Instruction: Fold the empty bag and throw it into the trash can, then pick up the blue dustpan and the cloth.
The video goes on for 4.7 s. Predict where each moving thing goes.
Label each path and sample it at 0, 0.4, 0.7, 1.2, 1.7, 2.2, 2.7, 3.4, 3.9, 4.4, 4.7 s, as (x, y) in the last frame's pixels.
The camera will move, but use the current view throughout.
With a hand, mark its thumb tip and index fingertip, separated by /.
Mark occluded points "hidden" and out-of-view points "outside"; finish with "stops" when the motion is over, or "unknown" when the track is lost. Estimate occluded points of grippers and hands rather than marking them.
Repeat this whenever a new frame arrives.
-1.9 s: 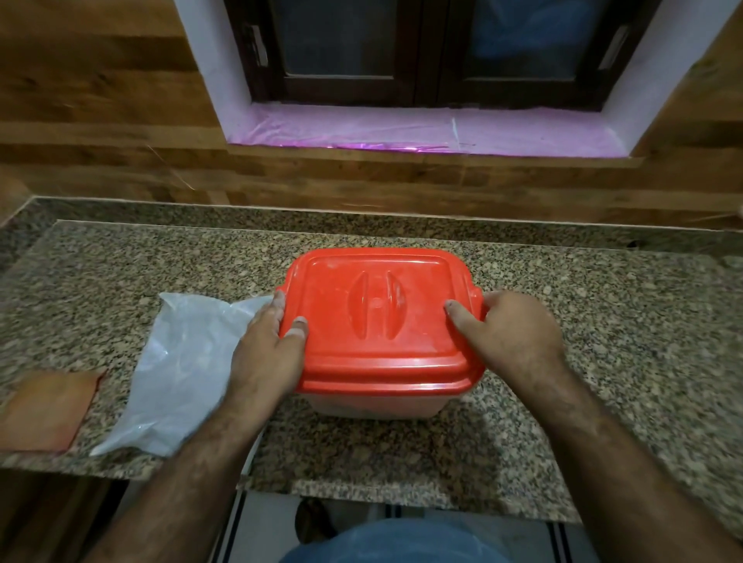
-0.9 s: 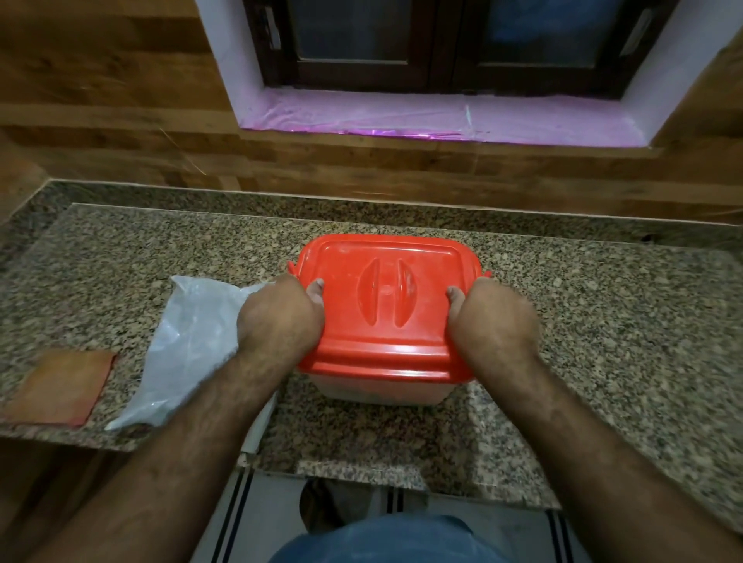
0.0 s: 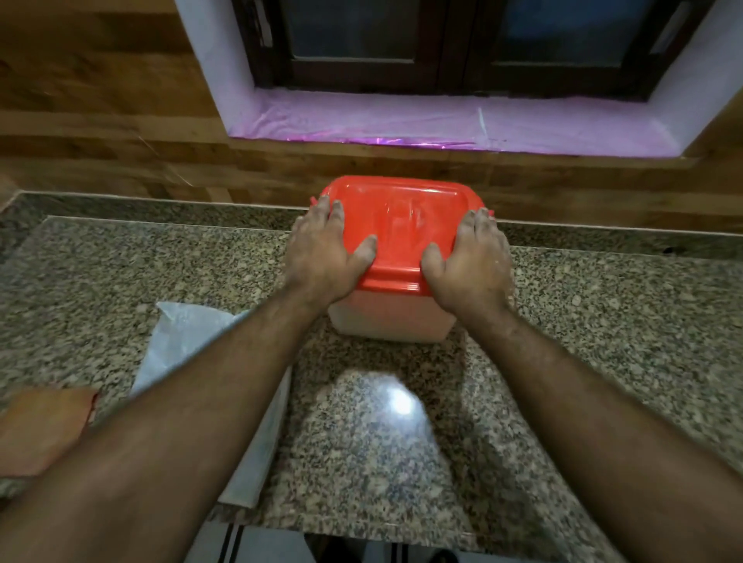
plastic container with red lid: (398, 255) (397, 225) stops
white plastic bag: (192, 348) (192, 348) (192, 348) (202, 413) (168, 400) (162, 390) (152, 423) (102, 417) (105, 382) (122, 386) (126, 387)
left hand: (373, 237)/(332, 206) (372, 197)/(336, 170) (369, 293)/(314, 241) (177, 385)/(131, 362) (150, 388)/(151, 372) (150, 383)/(163, 354) (144, 400)/(162, 391) (168, 397)/(186, 383) (173, 366)/(181, 354) (166, 376)/(178, 362) (164, 380)/(178, 363)
right hand: (432, 246)/(477, 219) (429, 203)/(471, 183) (397, 335)/(441, 301) (272, 398)/(292, 398) (265, 391)/(272, 388) (261, 397)/(264, 377) (269, 390)/(262, 389) (279, 343)/(260, 324) (181, 362)/(197, 351) (211, 391)/(222, 352) (226, 392)/(224, 350)

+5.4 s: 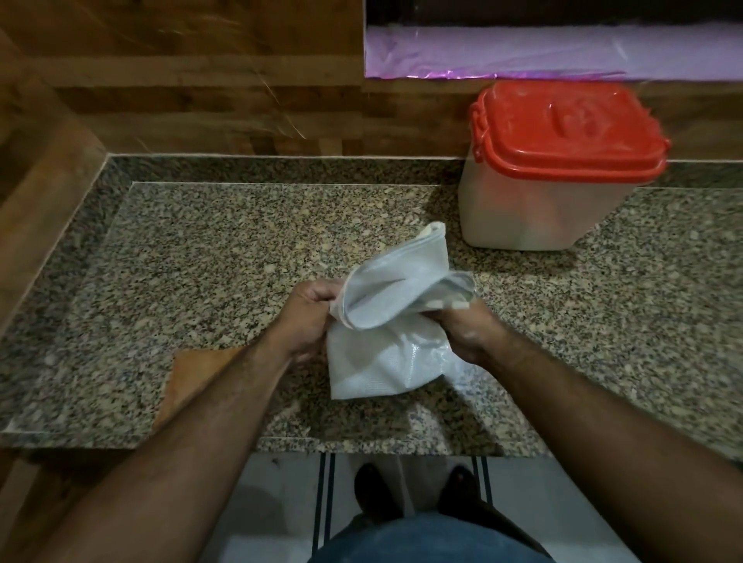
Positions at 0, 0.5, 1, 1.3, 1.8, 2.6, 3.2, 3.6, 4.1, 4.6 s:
white plastic bag: (391, 322) (378, 344) (375, 323) (318, 356) outside outside outside outside outside outside
blue dustpan: outside outside outside outside outside outside (241, 511) (277, 496) (283, 495) (211, 526)
left hand: (360, 312)/(364, 304) (337, 314)/(344, 319) (370, 342)/(339, 298) (310, 383)/(292, 358) outside outside outside outside outside outside
right hand: (413, 301)/(405, 289) (399, 348)/(386, 315) (401, 350)/(395, 320) (358, 367)/(338, 343) outside outside outside (285, 550)/(293, 541) (287, 554)/(296, 547) outside

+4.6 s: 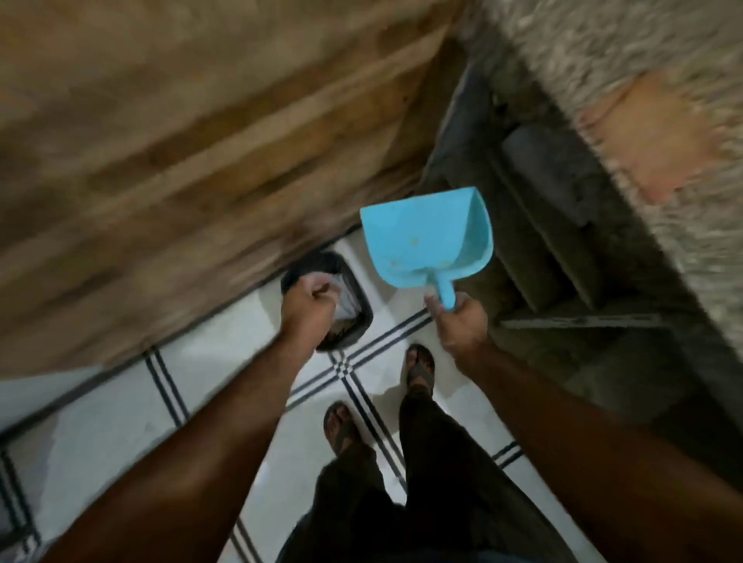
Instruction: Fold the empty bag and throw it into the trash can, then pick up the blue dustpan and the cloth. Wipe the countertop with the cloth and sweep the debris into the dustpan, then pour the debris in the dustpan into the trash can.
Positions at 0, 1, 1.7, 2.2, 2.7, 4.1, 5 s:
blue dustpan: (427, 239) outside outside outside (686, 475) (715, 516) outside
orange cloth: (650, 136) (653, 135) outside outside outside outside outside
left hand: (337, 289)/(335, 282) (690, 171)/(663, 140) outside outside outside outside outside
right hand: (428, 295)/(438, 312) outside outside outside outside outside outside

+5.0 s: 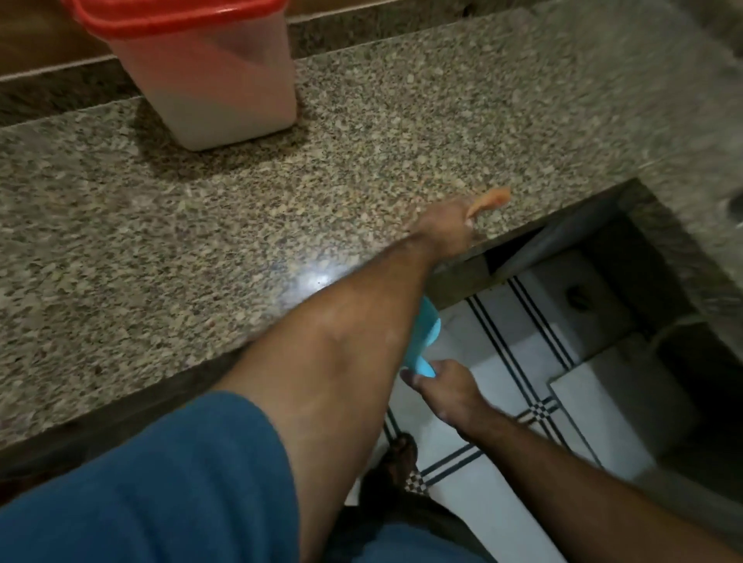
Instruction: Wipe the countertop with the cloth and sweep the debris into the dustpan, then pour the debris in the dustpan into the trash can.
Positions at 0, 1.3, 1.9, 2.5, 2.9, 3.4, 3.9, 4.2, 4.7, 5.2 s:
blue dustpan: (425, 334) (324, 372) (370, 359) (337, 427) outside outside outside outside outside outside
orange cloth: (488, 203) (311, 256) (359, 223) (268, 383) outside outside outside outside outside outside
left hand: (466, 223)/(484, 205) (305, 250)/(305, 230) (353, 230)/(363, 229) (255, 378)/(267, 354) outside outside outside outside outside outside
right hand: (405, 370)/(421, 389) (377, 370)/(400, 385) (395, 374)/(418, 387) (379, 406)/(400, 415) (257, 525)/(281, 512) outside outside outside outside outside

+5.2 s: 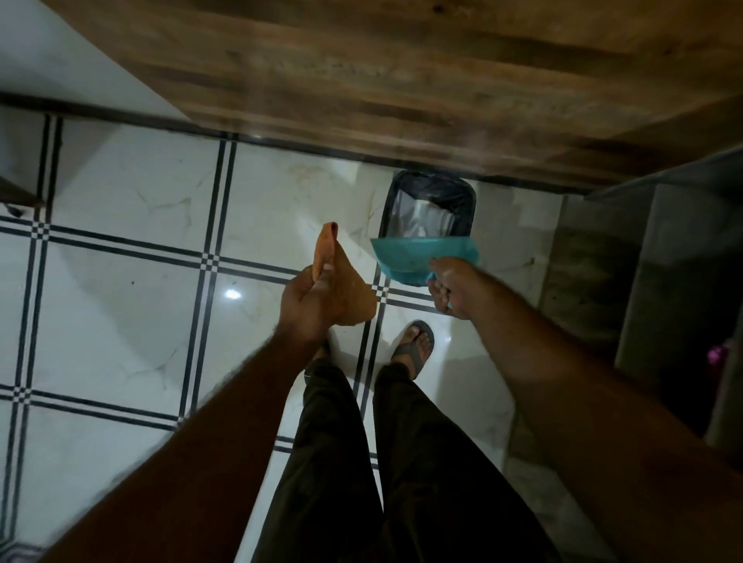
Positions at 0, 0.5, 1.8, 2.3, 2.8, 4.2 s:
blue dustpan: (423, 258) (437, 241) (418, 244) (423, 247) (418, 255) (418, 255)
orange cloth: (342, 282) (346, 285) (347, 284) (358, 284) (366, 278) outside
left hand: (331, 265)/(337, 263) (335, 269)/(340, 266) (340, 267)/(347, 271) (351, 269)/(359, 273) (380, 258)/(371, 255) outside
right hand: (433, 266)/(430, 281) (434, 275)/(424, 301) (409, 283)/(404, 292) (406, 285)/(400, 296) (413, 292)/(410, 312) outside

